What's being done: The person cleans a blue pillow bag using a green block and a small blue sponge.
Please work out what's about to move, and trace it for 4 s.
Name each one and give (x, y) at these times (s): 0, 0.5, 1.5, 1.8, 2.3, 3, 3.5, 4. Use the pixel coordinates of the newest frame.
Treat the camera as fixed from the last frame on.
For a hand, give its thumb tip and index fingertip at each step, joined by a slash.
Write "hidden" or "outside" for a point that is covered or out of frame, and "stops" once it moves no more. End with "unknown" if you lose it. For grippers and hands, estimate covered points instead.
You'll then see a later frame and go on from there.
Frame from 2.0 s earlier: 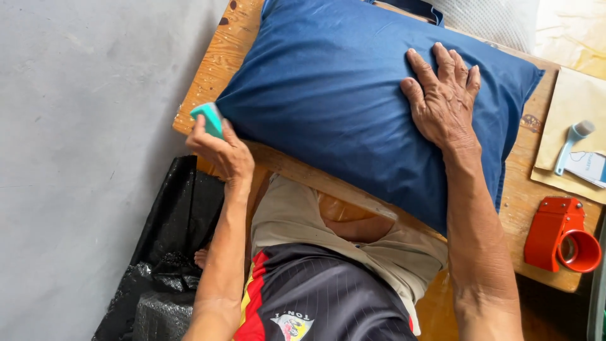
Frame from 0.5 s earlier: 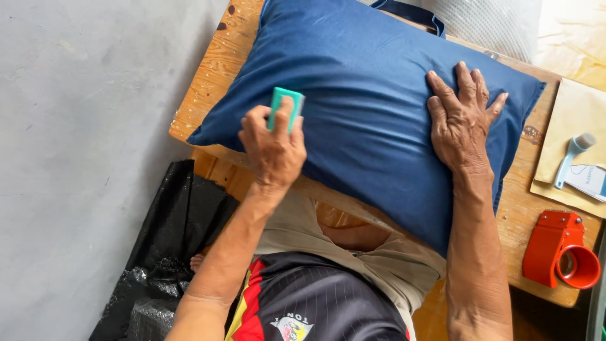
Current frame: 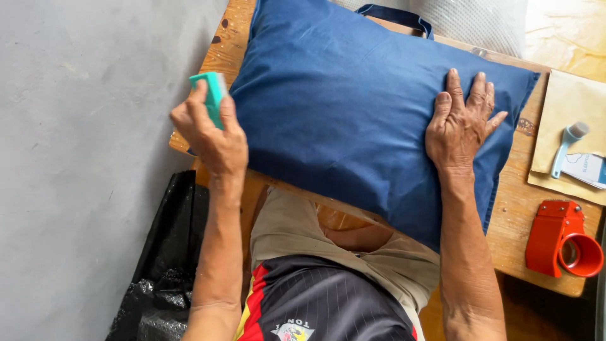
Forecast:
navy blue pillow bag: (365, 109) (363, 110) (356, 112) (362, 114) (357, 115) (362, 119) stops
green block brush: (209, 97) (312, 100) (360, 97) (235, 70) (436, 127) (252, 21) (349, 35) (310, 2)
left hand: (224, 97)/(201, 82) (324, 115)/(314, 92) (362, 119)/(366, 95) (243, 75)/(233, 64) (429, 146)/(447, 129) (257, 31)/(244, 19) (359, 54)/(356, 26) (312, 14)/outside
right hand: (444, 94)/(452, 71) (452, 93)/(455, 73) (453, 101)/(458, 80) (451, 100)/(456, 79) (458, 107)/(463, 83) (453, 110)/(458, 85) stops

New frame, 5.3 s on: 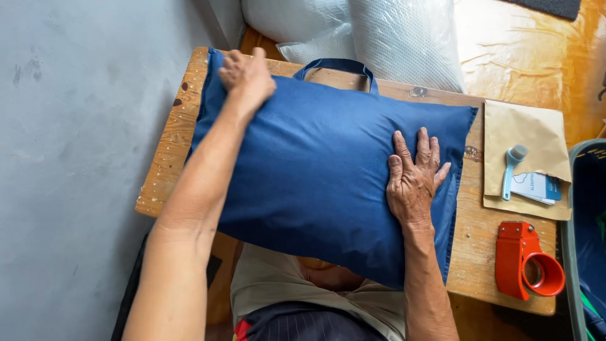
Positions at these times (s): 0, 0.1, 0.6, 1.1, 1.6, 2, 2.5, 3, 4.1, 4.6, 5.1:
navy blue pillow bag: (322, 170) (324, 169) (320, 170) (320, 168) (310, 170) stops
green block brush: hidden hidden hidden (192, 45) (226, 77) (220, 30) (206, 35) (218, 95) (178, 134) (193, 160) (137, 183)
left hand: (257, 83)/(260, 62) (235, 76)/(232, 60) (324, 85)/(321, 72) (197, 44)/(188, 40) (231, 80)/(226, 72) (221, 34)/(217, 19) (202, 35)/(200, 32) (220, 97)/(212, 93) (179, 136)/(170, 136) (198, 166)/(186, 162) (142, 188)/(131, 188)

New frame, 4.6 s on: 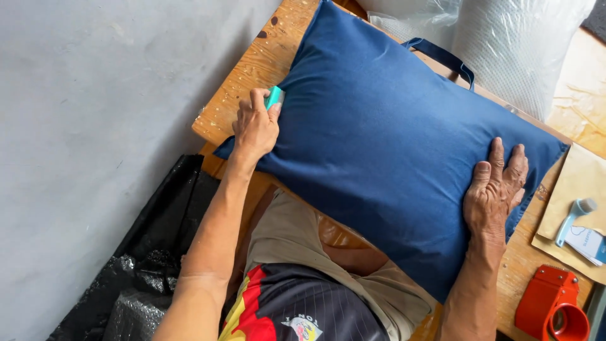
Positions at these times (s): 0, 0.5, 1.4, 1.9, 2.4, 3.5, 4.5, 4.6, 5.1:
navy blue pillow bag: (388, 147) (386, 145) (388, 144) (399, 142) (373, 140) (392, 142) (386, 132) stops
green block brush: (274, 99) (212, 102) (203, 136) (241, 132) (297, 207) (329, 210) (464, 224) (417, 212) (477, 215)
left hand: (277, 106)/(266, 99) (215, 109)/(205, 104) (210, 141)/(198, 139) (250, 139)/(234, 129) (307, 230)/(283, 202) (223, 133)/(226, 142) (249, 183)/(241, 184) (256, 192)/(246, 191) (250, 183)/(241, 184)
right hand: (486, 162)/(497, 140) (490, 166)/(501, 143) (489, 165)/(502, 143) (489, 164)/(502, 142) (358, 210)/(370, 169) (340, 226)/(337, 212) (443, 232)/(489, 224) (408, 227)/(452, 212) (456, 226)/(509, 218)

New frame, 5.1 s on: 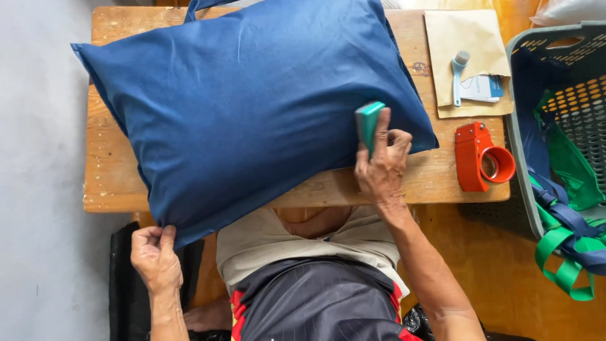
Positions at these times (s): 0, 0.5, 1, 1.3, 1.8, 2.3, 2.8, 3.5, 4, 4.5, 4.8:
navy blue pillow bag: (260, 104) (246, 108) (255, 106) (255, 105) (259, 103) (262, 103) (275, 100) (286, 80) (277, 88) (268, 94) (267, 90)
green block brush: (370, 126) (389, 64) (318, 112) (405, 94) (397, 124) (382, 69) (340, 173) (387, 53) (202, 173) (229, 202) (168, 197)
left hand: (170, 227)/(161, 233) (225, 241)/(178, 206) (237, 242)/(182, 208) (236, 249)/(171, 208) (343, 88)/(344, 41) (345, 87)/(342, 36) (178, 130)/(127, 107) (273, 184)/(252, 172) (197, 193)/(200, 198) (180, 200)/(188, 198) (158, 199)/(175, 206)
right hand: (366, 145)/(389, 114) (382, 87)/(406, 50) (323, 133)/(320, 104) (393, 106)/(426, 78) (395, 140)/(409, 113) (374, 86)/(402, 53) (345, 179)/(344, 156) (377, 76)/(392, 45) (209, 195)/(198, 166) (240, 222)/(212, 196) (183, 205)/(152, 191)

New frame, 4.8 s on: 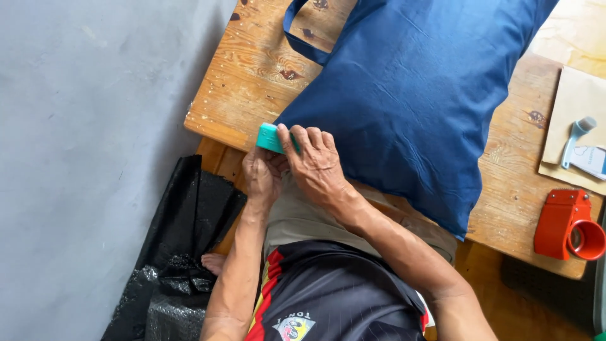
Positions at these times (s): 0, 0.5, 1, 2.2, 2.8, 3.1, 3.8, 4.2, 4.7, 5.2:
navy blue pillow bag: (412, 81) (406, 89) (408, 92) (406, 101) (425, 96) (429, 87) (448, 82) (450, 80) (444, 74) (446, 75)
green block brush: (276, 139) (344, 166) (419, 203) (405, 187) (515, 249) (528, 142) (545, 122) stops
small light blue brush with round head: (575, 140) (575, 140) (575, 140) (575, 140) (575, 140) (575, 140) (577, 132) (579, 73) (551, 38) outside
left hand: (263, 138)/(274, 150) (303, 147)/(310, 154) (313, 143)/(319, 147) (338, 169)/(344, 184) (347, 168)/(360, 181) (393, 170)/(387, 162) (420, 179)/(407, 169) (417, 179)/(409, 186) stops
right hand: (292, 151)/(280, 126) (363, 168)/(345, 158) (431, 207)/(421, 198) (400, 204)/(416, 174) (499, 254)/(546, 246) (508, 158)/(540, 145) (566, 153)/(576, 146) (552, 67)/(554, 74) (529, 33)/(528, 37) (591, 70)/(585, 84)

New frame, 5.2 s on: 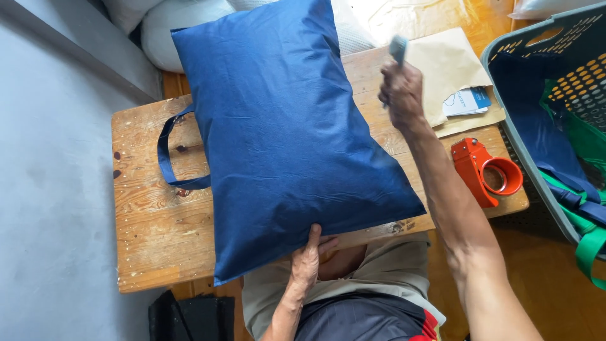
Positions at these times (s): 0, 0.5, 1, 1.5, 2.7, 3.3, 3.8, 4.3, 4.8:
navy blue pillow bag: (284, 133) (283, 132) (282, 155) (284, 159) (273, 166) (293, 157) (288, 166) (290, 166) (294, 157)
small light blue brush with round head: (399, 57) (433, 259) (326, 245) (206, 301) (256, 275) (258, 281) (294, 257) (280, 262) (293, 279)
left hand: (318, 224)/(326, 224) (319, 224)/(327, 223) (224, 276)/(231, 274) (217, 278)/(224, 279) (212, 278)/(223, 279) (237, 273)/(248, 277) (246, 264)/(256, 265) (251, 258)/(263, 270) (262, 262)/(275, 268)
right hand: (382, 63)/(387, 75) (419, 265)/(444, 247) (334, 248)/(325, 239) (229, 291)/(213, 294) (274, 271)/(261, 268) (278, 278)/(262, 276) (306, 258)/(294, 249) (292, 264)/(283, 254) (303, 281)/(294, 270)

